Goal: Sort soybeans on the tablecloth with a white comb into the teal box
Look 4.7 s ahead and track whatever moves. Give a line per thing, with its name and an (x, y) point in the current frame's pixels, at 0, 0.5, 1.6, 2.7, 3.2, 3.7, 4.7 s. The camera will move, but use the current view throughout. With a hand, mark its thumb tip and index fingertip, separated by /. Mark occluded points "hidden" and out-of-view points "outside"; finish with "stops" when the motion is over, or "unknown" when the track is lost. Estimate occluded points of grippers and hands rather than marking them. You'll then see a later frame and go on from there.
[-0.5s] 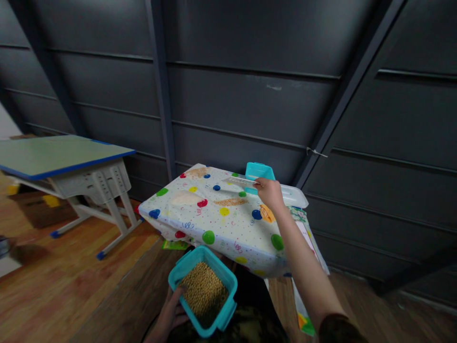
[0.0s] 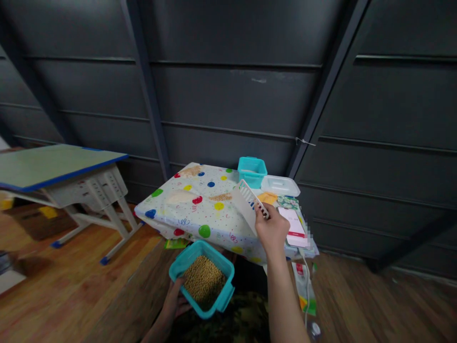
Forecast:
teal box of soybeans: (202, 278) (202, 276) (200, 275) (200, 275) (201, 274) (194, 267) (193, 260)
white slotted plastic comb: (248, 205) (259, 216) (233, 194) (217, 202) (218, 201) (217, 202) (213, 200)
left hand: (184, 274)/(184, 274) (183, 274)/(184, 274) (182, 275)/(185, 275) (182, 274)/(186, 274) (183, 277)/(185, 275) (177, 274)/(178, 269) (179, 266)/(175, 265)
right hand: (258, 207)/(258, 205) (261, 221)/(262, 220) (242, 200)/(244, 199) (233, 206)/(226, 201) (232, 206)/(225, 201) (229, 207)/(222, 203) (228, 208)/(222, 204)

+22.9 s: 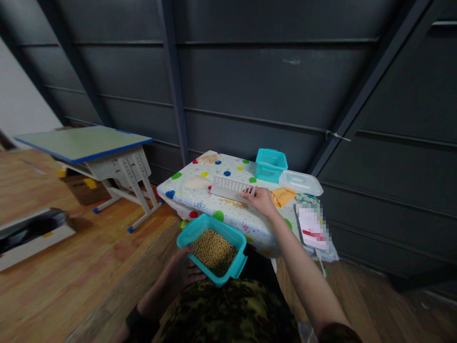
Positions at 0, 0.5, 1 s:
white slotted plastic comb: (232, 189) (231, 192) (251, 189)
right hand: (241, 194)/(252, 201) (240, 196)/(251, 202) (259, 194)/(265, 204)

